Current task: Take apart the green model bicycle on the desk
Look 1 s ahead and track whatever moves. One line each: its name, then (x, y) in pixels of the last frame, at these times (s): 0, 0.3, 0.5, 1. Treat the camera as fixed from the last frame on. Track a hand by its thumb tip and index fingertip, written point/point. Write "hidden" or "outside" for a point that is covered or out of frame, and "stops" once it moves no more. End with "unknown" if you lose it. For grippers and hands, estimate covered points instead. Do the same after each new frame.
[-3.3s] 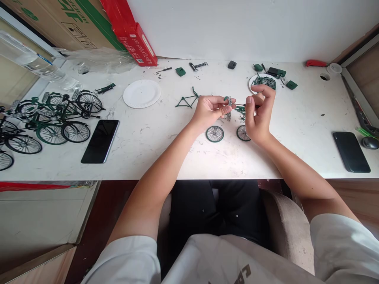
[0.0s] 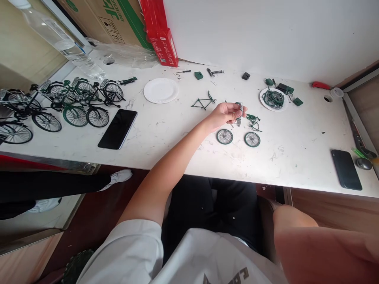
left hand: (249, 113)/(246, 113) (248, 112)/(246, 111) (246, 110)/(246, 111) (239, 111)/(244, 109)

